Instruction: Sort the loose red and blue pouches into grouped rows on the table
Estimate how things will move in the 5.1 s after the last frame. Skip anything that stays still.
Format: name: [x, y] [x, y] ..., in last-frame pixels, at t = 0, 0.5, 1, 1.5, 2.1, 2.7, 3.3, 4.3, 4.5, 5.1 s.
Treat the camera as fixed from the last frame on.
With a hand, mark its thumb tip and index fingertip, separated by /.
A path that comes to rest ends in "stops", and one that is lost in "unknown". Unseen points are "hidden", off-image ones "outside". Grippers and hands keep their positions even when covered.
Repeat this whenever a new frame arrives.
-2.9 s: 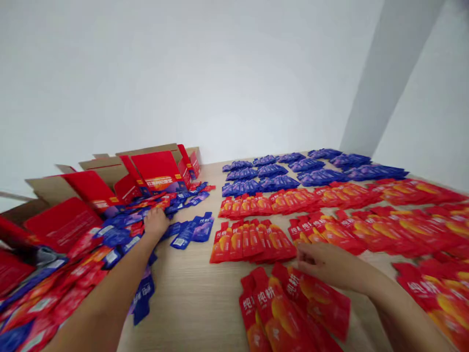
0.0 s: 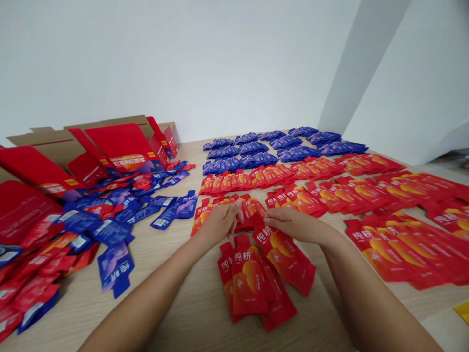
red mango pouch: hidden hidden [138, 178] [132, 177] [234, 215] [261, 216] [282, 256] hidden hidden [283, 266]
red mango pouch: hidden hidden hidden hidden hidden hidden hidden [171, 163] [170, 165] [225, 195]
left hand: [240, 203]/[241, 224] [192, 186]/[194, 188] [150, 188]/[145, 182] [133, 177]/[134, 178] [217, 182]/[212, 185] [267, 235]/[250, 246] [193, 190]/[193, 201] [174, 169]/[175, 166] [167, 171]/[168, 172] [200, 181]/[206, 183]
right hand: [265, 221]/[271, 231] [267, 209]/[273, 217] [262, 203]/[267, 214] [264, 200]/[268, 212] [239, 220]/[242, 226] unknown

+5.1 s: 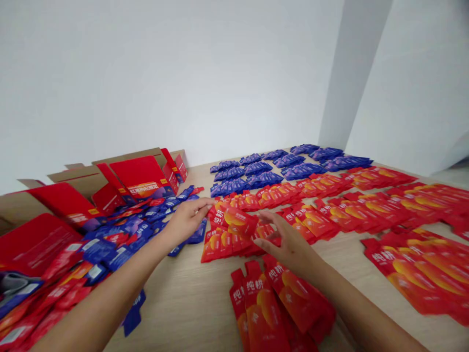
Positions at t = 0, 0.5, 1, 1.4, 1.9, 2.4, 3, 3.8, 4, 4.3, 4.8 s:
stack of red pouches: [267, 309] [267, 309] [267, 309] [267, 309] [274, 309] [281, 302] [288, 302] [268, 286] [267, 287] [266, 288] [266, 295]
red mango pouch: [234, 219] [250, 219] [258, 232] [296, 290] [287, 291] [293, 287] [303, 293] hidden hidden hidden hidden
left hand: [211, 207]/[216, 208] [269, 233]/[271, 252] [280, 252]/[259, 268] [232, 298]/[226, 291] [269, 299]/[269, 294] [300, 311]/[283, 278] [299, 314]/[268, 264] [273, 319]/[266, 274] [269, 322]/[265, 271] [281, 341]/[261, 266] [272, 340]/[258, 268]
right hand: [258, 240]/[257, 219] [260, 228]/[265, 238] [261, 230]/[264, 237] [295, 269]/[297, 276] [292, 298]/[288, 271] [302, 306]/[295, 278] [303, 323]/[289, 273] [273, 321]/[274, 255] [269, 329]/[275, 253] [258, 328]/[277, 249] [260, 338]/[272, 259]

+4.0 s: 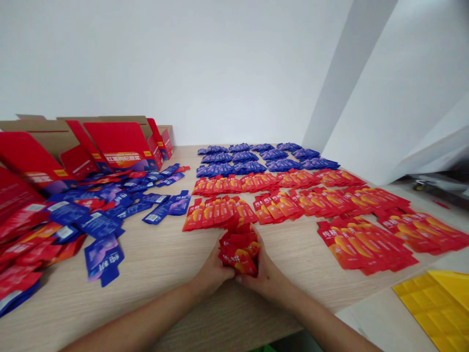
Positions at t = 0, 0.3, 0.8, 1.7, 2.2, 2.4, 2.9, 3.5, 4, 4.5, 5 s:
stack of red pouches: [240, 250] [239, 250] [238, 254] [240, 247] [249, 248] [275, 252] [313, 250] [308, 255] [303, 253] stops
left hand: [238, 274]/[240, 239] [246, 284]/[238, 233] [238, 285]/[235, 234] [235, 274]/[235, 231] [244, 275]/[248, 231] [273, 273]/[273, 235] [316, 277]/[302, 272] [314, 292]/[302, 255] [312, 296]/[304, 249] [317, 288]/[306, 246] [311, 286]/[304, 248]
right hand: [238, 277]/[250, 224] [230, 274]/[253, 222] [231, 280]/[248, 228] [230, 266]/[248, 223] [241, 250]/[252, 225] [269, 242]/[271, 227] [308, 252]/[321, 225] [311, 236]/[316, 225] [312, 239]/[315, 229] [314, 243]/[311, 230] [308, 246]/[309, 233]

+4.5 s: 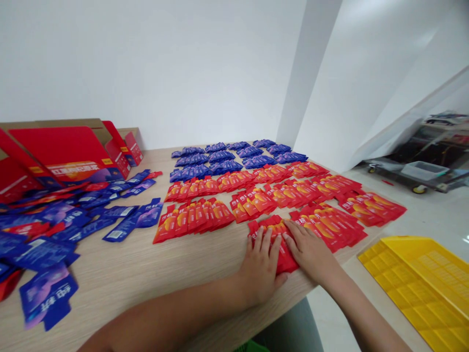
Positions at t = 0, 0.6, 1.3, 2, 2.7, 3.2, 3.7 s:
left hand: [290, 276]/[280, 238] [285, 276]/[278, 241] [284, 273]/[279, 238] [287, 278]/[278, 241] [287, 279]/[279, 242] [289, 284]/[280, 244] [279, 291]/[273, 246]
right hand: [286, 234]/[284, 221] [281, 238]/[282, 225] [282, 230]/[285, 217] [279, 234]/[272, 225] stops

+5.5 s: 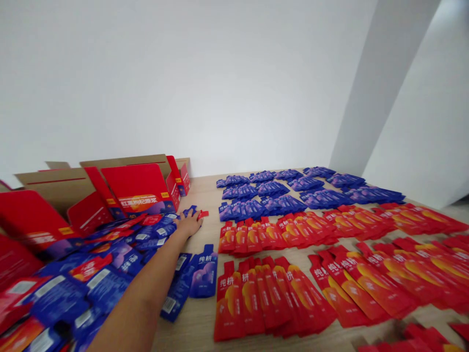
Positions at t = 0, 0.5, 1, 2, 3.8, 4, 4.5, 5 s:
red mango pouch: [229, 305] [229, 305] [229, 305] [229, 305] [225, 313] [219, 309] [220, 304] [232, 320]
blue berry pouch: [204, 274] [204, 274] [204, 274] [174, 254] outside outside outside outside
blue pouch with barcode: [178, 291] [178, 291] [178, 291] [144, 301] hidden hidden hidden hidden
left hand: [202, 218]/[199, 211] [190, 255]/[191, 241] [160, 278]/[169, 276] [168, 265]/[173, 249] [246, 346]/[237, 349] [174, 285]/[164, 274] [204, 311]/[213, 273] [219, 351]/[236, 313]

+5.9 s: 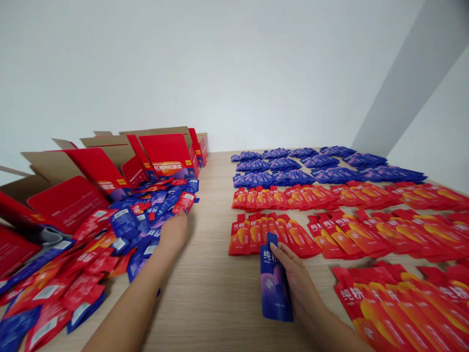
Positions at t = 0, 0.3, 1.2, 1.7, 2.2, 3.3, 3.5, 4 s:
blue berry pouch: [276, 281] [273, 275] [273, 295] [271, 293] [270, 313] hidden hidden hidden
blue pouch with barcode: [228, 239] [250, 245] [256, 302] [253, 296] [251, 309] hidden hidden hidden
blue berry pouch: hidden hidden hidden [174, 236] [268, 268] [269, 282] [267, 284] [267, 290]
left hand: [183, 220]/[183, 218] [241, 235]/[250, 238] [193, 221]/[187, 215] [174, 224]/[172, 219] [259, 270]/[286, 275] [282, 303]/[278, 272] [262, 333]/[280, 284] [176, 246]/[180, 229]
right hand: [268, 244]/[272, 248] [278, 241]/[277, 239] [271, 245]/[267, 249] [271, 245]/[268, 249] [271, 251]/[266, 246] [273, 249]/[271, 247] stops

